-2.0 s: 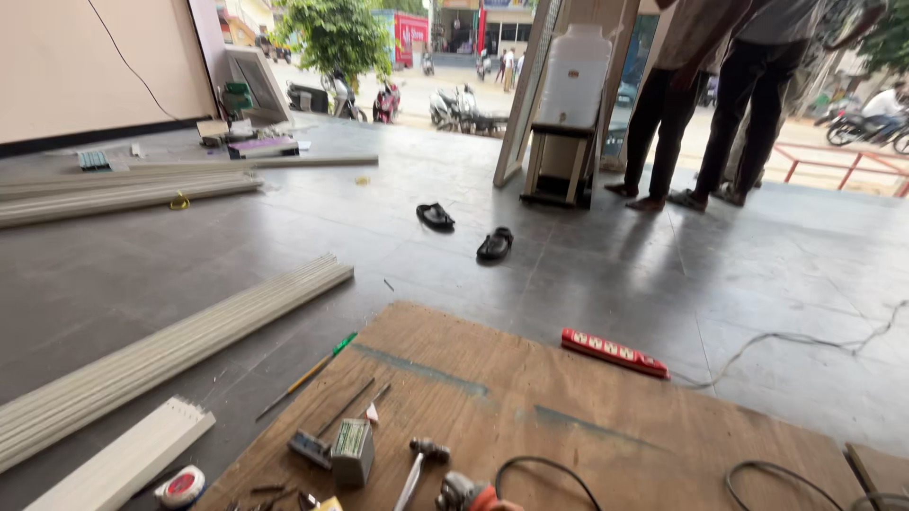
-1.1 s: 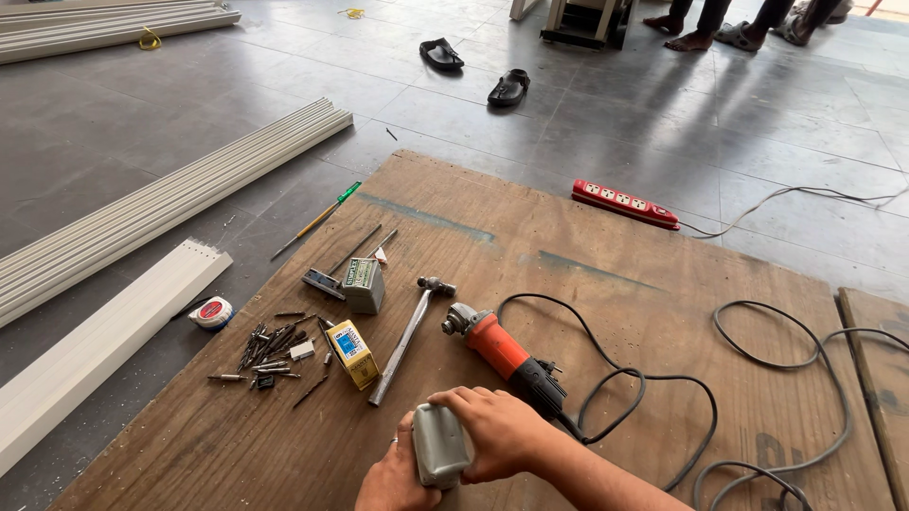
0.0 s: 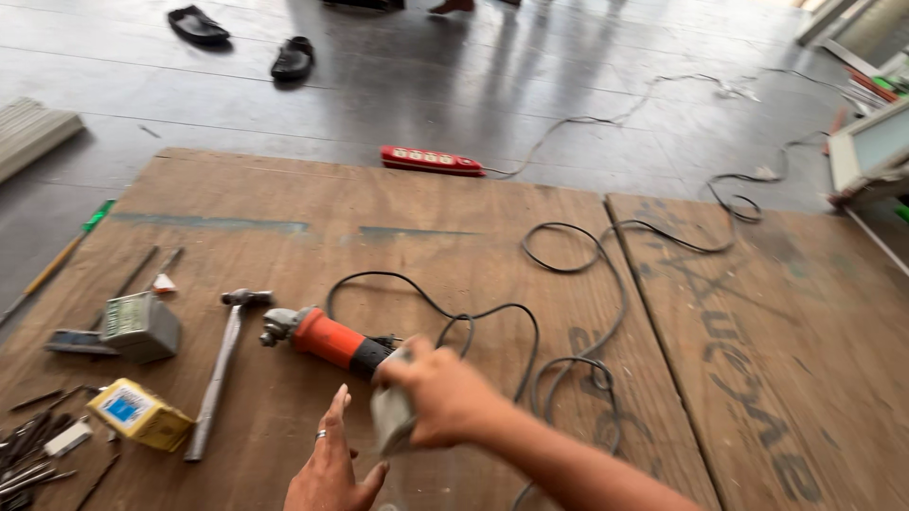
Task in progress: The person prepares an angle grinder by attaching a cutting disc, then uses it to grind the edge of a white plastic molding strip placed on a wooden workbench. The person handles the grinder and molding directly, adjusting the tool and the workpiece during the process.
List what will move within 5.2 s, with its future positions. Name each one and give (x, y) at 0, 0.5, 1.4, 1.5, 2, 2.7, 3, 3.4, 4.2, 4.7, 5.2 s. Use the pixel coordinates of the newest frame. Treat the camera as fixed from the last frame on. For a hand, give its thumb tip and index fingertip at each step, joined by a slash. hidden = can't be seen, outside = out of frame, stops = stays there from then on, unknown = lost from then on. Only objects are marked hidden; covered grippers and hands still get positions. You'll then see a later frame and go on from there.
orange and black angle grinder: (335, 342) (335, 342) (335, 342) (335, 342) (335, 342) hidden hidden hidden (321, 347) (369, 351) (411, 385)
black power plug with cord: (386, 342) (386, 342) hidden hidden hidden hidden hidden hidden hidden hidden (448, 367)
steel ball-peen hammer: (222, 366) (222, 366) (195, 365) (192, 359) (201, 278) (194, 243) stops
yellow cardboard box with blue label: (139, 414) (139, 414) (139, 414) (139, 414) (125, 373) (114, 358) stops
long yellow screwdriver with green handle: (54, 264) (54, 264) (54, 264) (54, 264) (54, 264) (54, 264) (28, 254) outside (221, 455) (265, 449) (258, 412)
left hand: (375, 468)/(332, 392) outside/(218, 476) outside outside (121, 394)/(55, 351) outside outside outside (210, 497)/(214, 501) (290, 497)/(271, 480) (319, 426)/(300, 406)
right hand: (420, 430)/(391, 385) outside/(777, 480) (146, 484)/(152, 415) (146, 473)/(147, 408) (182, 352)/(184, 348) outside outside outside (173, 344)/(185, 321) (362, 384)/(378, 344) (432, 357)/(442, 373)

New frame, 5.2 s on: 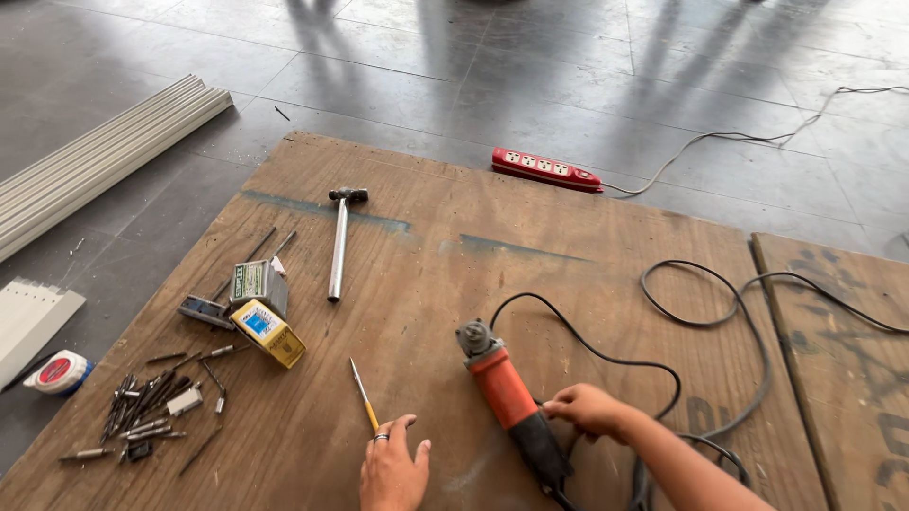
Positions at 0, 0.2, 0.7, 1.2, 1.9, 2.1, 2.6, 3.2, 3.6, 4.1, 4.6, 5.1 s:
orange and black angle grinder: (510, 399) (510, 399) (510, 399) hidden hidden hidden hidden hidden hidden hidden (481, 419) (452, 401)
black power plug with cord: (561, 410) (628, 268) (509, 139) (497, 135) (497, 140) (497, 140) (497, 141) (502, 144) stops
left hand: (424, 442)/(408, 415) (424, 383)/(407, 360) (425, 250)/(405, 227) (424, 265)/(404, 240) (422, 265)/(402, 242) (423, 262)/(403, 240) (423, 254)/(402, 231) (418, 277)/(400, 249) (420, 278)/(401, 250) (420, 266)/(401, 240) (421, 265)/(401, 240) unknown
right hand: (546, 396)/(553, 414) (625, 252)/(624, 260) (521, 138)/(521, 133) (508, 133)/(503, 129) (515, 180)/(522, 163) (519, 170)/(519, 160) (507, 128)/(504, 130) (505, 122)/(513, 130) (501, 128)/(507, 133) (485, 127)/(488, 107) (479, 346)/(486, 336) (437, 404)/(470, 352)

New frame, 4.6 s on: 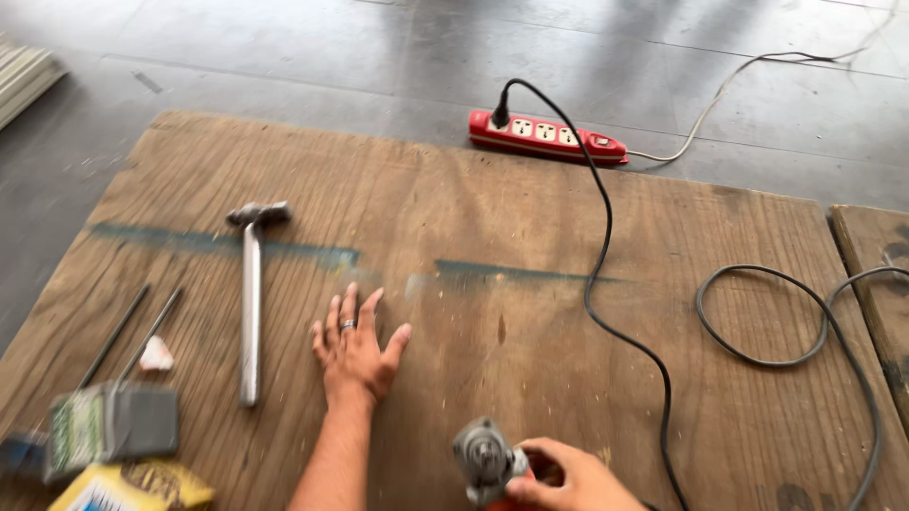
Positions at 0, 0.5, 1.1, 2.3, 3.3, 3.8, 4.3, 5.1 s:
orange and black angle grinder: (500, 476) outside outside outside outside outside outside outside
right hand: (506, 479)/(512, 438) outside/(496, 509) outside outside outside outside outside outside

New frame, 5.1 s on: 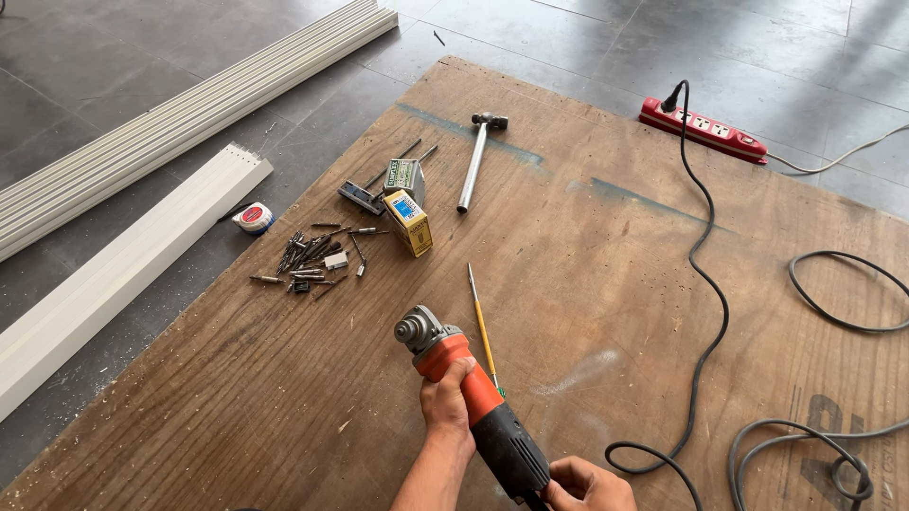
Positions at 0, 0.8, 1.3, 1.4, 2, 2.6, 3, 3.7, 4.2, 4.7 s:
orange and black angle grinder: (476, 397) (474, 400) (473, 403) (473, 398) (441, 356) (348, 364) (343, 363) (333, 370) stops
round metal flange nut: (405, 331) (407, 333) (402, 338) (401, 333) (363, 308) (254, 346) (253, 346) (242, 356) stops
left hand: (469, 360)/(460, 351) (472, 366)/(458, 359) (465, 370)/(464, 357) (465, 366)/(463, 352) (430, 326)/(422, 319) (323, 342)/(327, 330) (317, 344)/(328, 332) (305, 352)/(320, 336) (307, 359)/(328, 339) (308, 359)/(327, 340)
right hand: (542, 479)/(545, 475) (540, 490)/(538, 486) (538, 485)/(541, 445) (537, 487)/(532, 443) (520, 409)/(501, 376) (436, 394)/(419, 372) (428, 398)/(407, 372) (421, 408)/(403, 376) (415, 412)/(400, 381) (414, 414)/(400, 383)

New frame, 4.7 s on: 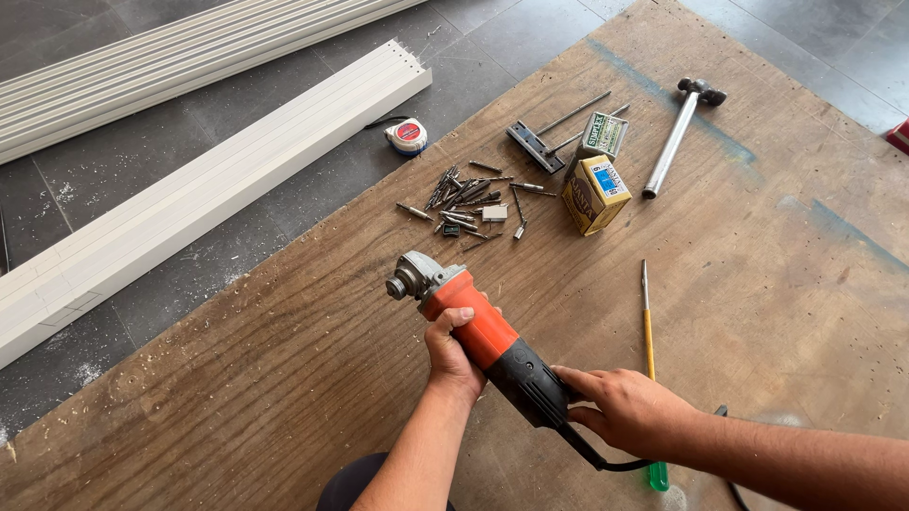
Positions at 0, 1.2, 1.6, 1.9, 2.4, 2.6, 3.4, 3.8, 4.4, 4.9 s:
orange and black angle grinder: (483, 335) (488, 335) (520, 341) (565, 308) (732, 339) (737, 332) (732, 317) (729, 318) (737, 326) (736, 330)
round metal flange nut: (396, 287) (399, 295) (461, 288) (527, 237) (719, 258) (725, 259) (728, 247) stops
left hand: (468, 314)/(477, 294) (476, 311)/(464, 293) (522, 321)/(518, 311) (547, 330)/(539, 293) (529, 348)/(510, 298) (516, 343)/(475, 289) (517, 352)/(473, 297) stops
right hand: (565, 416)/(547, 372) (547, 419)/(583, 381) (536, 397)/(540, 317) (564, 348)/(578, 288) (719, 374)/(744, 322) (726, 363)/(758, 316) (714, 353)/(758, 311) (712, 354)/(758, 312) (725, 296)/(763, 280) (721, 260)/(746, 239)

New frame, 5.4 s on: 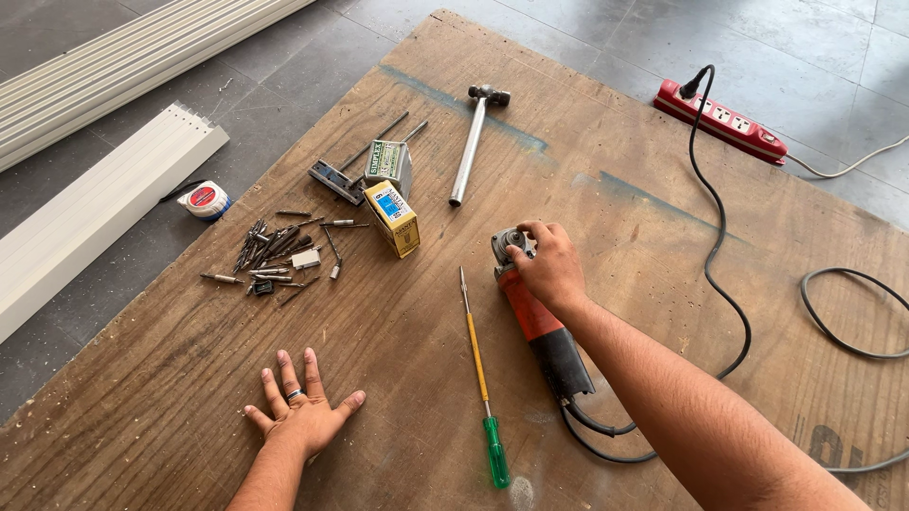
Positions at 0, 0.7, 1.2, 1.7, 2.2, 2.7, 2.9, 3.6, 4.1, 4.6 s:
orange and black angle grinder: (535, 312) (535, 312) (556, 349) (576, 385) (581, 387) (585, 389) (585, 388) (582, 390) (580, 393) (535, 402)
round metal flange nut: (517, 240) (511, 240) (541, 275) (576, 303) (592, 303) (603, 306) (605, 303) (600, 303) (590, 311) (590, 347)
right hand: (511, 250)/(523, 228) (503, 248)/(516, 228) (536, 284)/(547, 258) (578, 306)/(593, 305) (591, 321)/(614, 297) (603, 326)/(617, 299) (602, 334)/(617, 288) (608, 323)/(623, 292) (610, 335)/(605, 289) (621, 406)/(623, 383)

